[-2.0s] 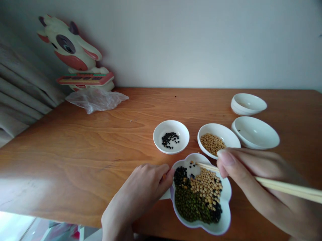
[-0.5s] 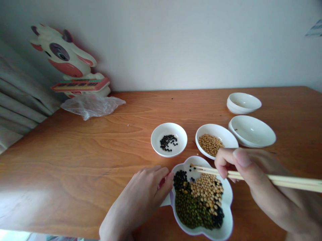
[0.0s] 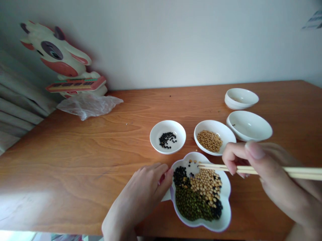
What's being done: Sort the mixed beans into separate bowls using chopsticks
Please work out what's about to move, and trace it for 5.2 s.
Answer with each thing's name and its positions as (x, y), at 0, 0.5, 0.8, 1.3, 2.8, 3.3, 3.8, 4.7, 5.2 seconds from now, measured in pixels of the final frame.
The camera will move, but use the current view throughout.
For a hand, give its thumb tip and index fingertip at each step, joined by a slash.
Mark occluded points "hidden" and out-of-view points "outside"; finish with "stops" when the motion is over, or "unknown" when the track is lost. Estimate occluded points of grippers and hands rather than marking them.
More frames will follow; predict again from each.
pair of wooden chopsticks: (269, 171) (262, 171) (261, 171) (250, 172) (252, 169) (252, 163) (237, 156) (260, 169) (252, 167)
right hand: (245, 152)/(234, 166) (239, 150)/(235, 174) (235, 154)/(232, 175) (204, 159)/(217, 173) (218, 152)/(216, 169) (240, 139)/(220, 166) (208, 133)/(199, 151) (224, 150)/(217, 172) (216, 149)/(215, 172)

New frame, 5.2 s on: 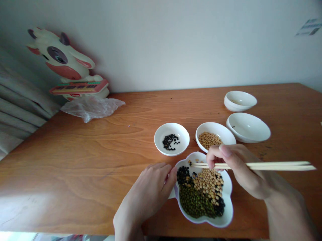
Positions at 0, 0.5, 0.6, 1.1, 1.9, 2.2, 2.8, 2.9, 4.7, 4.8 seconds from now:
pair of wooden chopsticks: (252, 166) (250, 164) (252, 163) (250, 156) (258, 165) (258, 166) (259, 165) (264, 166) (263, 160) (262, 157)
right hand: (218, 149)/(216, 172) (219, 147)/(216, 172) (223, 146)/(218, 171) (253, 131)/(209, 154) (244, 149)/(227, 171) (241, 151)/(225, 171) (239, 148)/(225, 171) (245, 149)/(230, 171) (217, 158)/(229, 169) (217, 156)/(227, 168)

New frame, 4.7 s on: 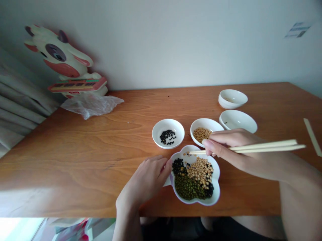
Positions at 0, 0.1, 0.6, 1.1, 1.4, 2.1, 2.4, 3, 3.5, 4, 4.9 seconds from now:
pair of wooden chopsticks: (244, 149) (243, 146) (245, 149) (247, 164) (248, 163) (248, 163) (248, 164) (261, 156) (256, 170) (248, 170) (260, 144)
left hand: (174, 161)/(170, 177) (174, 162)/(168, 178) (159, 173)/(162, 181) (166, 180)/(166, 180) (167, 178)/(167, 179) (166, 176)/(166, 179) (166, 176)/(165, 180) stops
right hand: (206, 149)/(217, 158) (207, 147)/(215, 158) (225, 155)/(227, 161) (236, 155)/(225, 169) (241, 152)/(221, 167) (235, 154)/(219, 169) (235, 156)/(219, 169) (277, 141)/(237, 156) (253, 160)/(225, 171) (238, 161)/(218, 174) (301, 129)/(249, 142)

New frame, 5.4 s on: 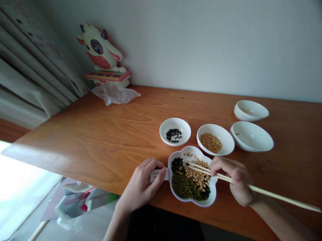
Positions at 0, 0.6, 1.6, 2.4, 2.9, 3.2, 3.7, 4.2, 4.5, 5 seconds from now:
pair of wooden chopsticks: (249, 186) (248, 183) (252, 189) (248, 186) (259, 178) (250, 152) (249, 174) (240, 175) (239, 175) (254, 170)
right hand: (237, 175)/(215, 180) (239, 170)/(215, 178) (268, 179)/(226, 182) (243, 173)/(217, 181) (276, 164)/(228, 172) (258, 134)/(216, 145) (239, 162)/(219, 175) (229, 166)/(213, 175) (227, 165)/(211, 175) (248, 156)/(218, 168)

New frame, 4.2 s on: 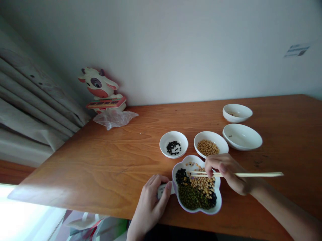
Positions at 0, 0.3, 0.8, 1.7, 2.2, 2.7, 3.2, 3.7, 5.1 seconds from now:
pair of wooden chopsticks: (235, 175) (234, 175) (244, 168) (236, 181) (234, 180) (261, 163) (243, 177) (240, 178) (257, 156)
right hand: (223, 168)/(214, 180) (221, 167)/(213, 180) (235, 156)/(216, 172) (225, 169)/(211, 181) (222, 168)/(210, 182) (270, 150)/(231, 156) (233, 168)/(218, 182) (228, 169)/(217, 182) (278, 142)/(238, 153)

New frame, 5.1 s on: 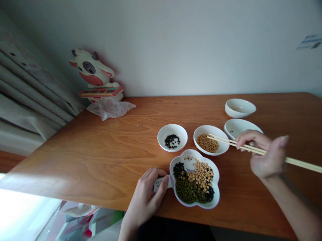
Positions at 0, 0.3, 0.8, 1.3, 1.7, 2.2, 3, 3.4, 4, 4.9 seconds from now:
pair of wooden chopsticks: (263, 153) (256, 170) (246, 171) (262, 157) (258, 164) (239, 170) (263, 154) (244, 170) (235, 167) (236, 170)
right hand: (289, 139)/(241, 148) (253, 159)/(226, 170) (228, 160)/(217, 172) (299, 144)/(245, 158) (274, 151)/(231, 160) (226, 159)/(211, 169) (286, 144)/(239, 147) (232, 159)/(214, 169) (223, 155)/(209, 167) (224, 157)/(208, 169)

